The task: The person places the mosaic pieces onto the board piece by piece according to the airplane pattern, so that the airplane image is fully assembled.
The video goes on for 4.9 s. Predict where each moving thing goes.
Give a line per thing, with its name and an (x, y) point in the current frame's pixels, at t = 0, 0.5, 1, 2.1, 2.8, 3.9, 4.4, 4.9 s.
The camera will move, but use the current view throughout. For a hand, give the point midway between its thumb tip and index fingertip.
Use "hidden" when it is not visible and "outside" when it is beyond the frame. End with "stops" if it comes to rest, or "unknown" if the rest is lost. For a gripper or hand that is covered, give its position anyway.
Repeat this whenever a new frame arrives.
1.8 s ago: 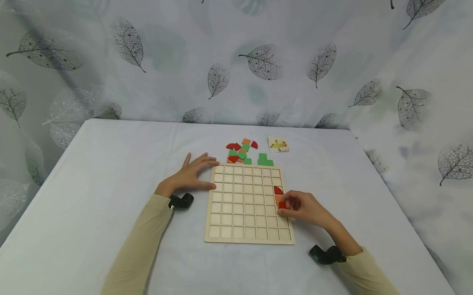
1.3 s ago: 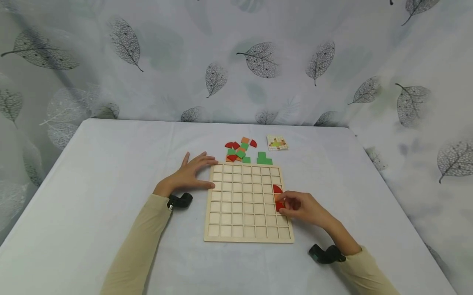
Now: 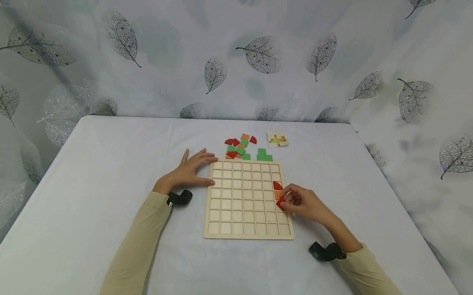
right hand: (284, 202) (284, 205) (282, 202) (271, 184) (258, 176) (249, 157) (247, 151) (244, 149)

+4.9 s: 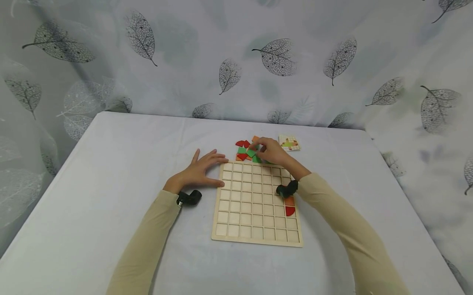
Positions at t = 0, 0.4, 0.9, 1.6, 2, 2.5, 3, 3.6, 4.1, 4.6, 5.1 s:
orange square tile: (251, 148) (251, 148) (252, 149) (254, 150) (256, 151) (260, 154) (264, 158) (268, 164) (270, 169) (274, 173) (276, 179)
right hand: (255, 151) (253, 151) (253, 151) (255, 151) (257, 152) (260, 155) (265, 158) (269, 164) (272, 169) (276, 173) (277, 179)

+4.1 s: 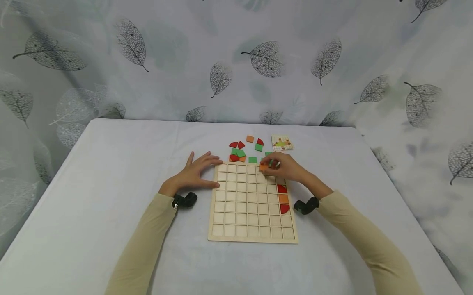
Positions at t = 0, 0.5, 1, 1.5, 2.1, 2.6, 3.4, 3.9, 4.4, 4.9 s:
orange square tile: (263, 168) (267, 172) (269, 178) (270, 185) (273, 191) (273, 198) stops
right hand: (264, 168) (269, 172) (270, 178) (272, 185) (275, 192) (276, 199) (271, 195) (265, 185) (258, 177) (252, 169)

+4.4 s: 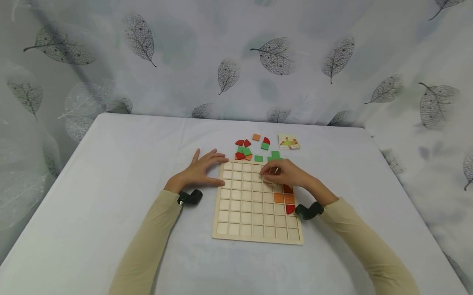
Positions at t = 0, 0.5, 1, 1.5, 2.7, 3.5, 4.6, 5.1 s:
orange square tile: (248, 157) (248, 157) (248, 157) (248, 157) (249, 155) (254, 156) (261, 165) (265, 171)
right hand: (265, 176) (259, 168) (254, 161) (251, 159) (251, 156) (256, 156) (263, 166) (268, 172)

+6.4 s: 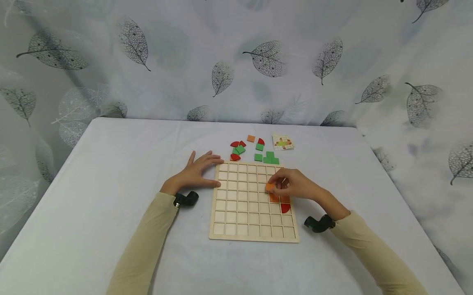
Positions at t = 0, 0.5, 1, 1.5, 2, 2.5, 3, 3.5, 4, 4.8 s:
orange square tile: (270, 188) (273, 196) (275, 205) stops
right hand: (273, 188) (275, 197) (277, 207) (277, 208) (275, 202) (276, 187) (278, 176) (281, 166) (280, 161) (278, 161)

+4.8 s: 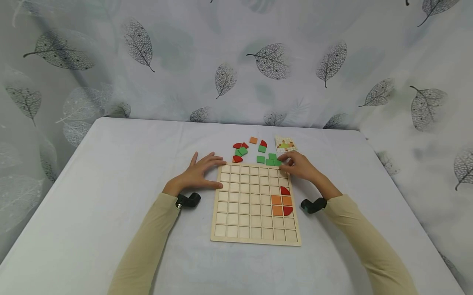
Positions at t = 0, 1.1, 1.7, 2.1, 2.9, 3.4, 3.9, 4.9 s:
green square tile: (277, 163) (278, 164) (277, 170) (275, 174) (270, 186) (266, 196) stops
right hand: (281, 163) (283, 160) (281, 167) (279, 171) (276, 183) (271, 193) (270, 197) (274, 174)

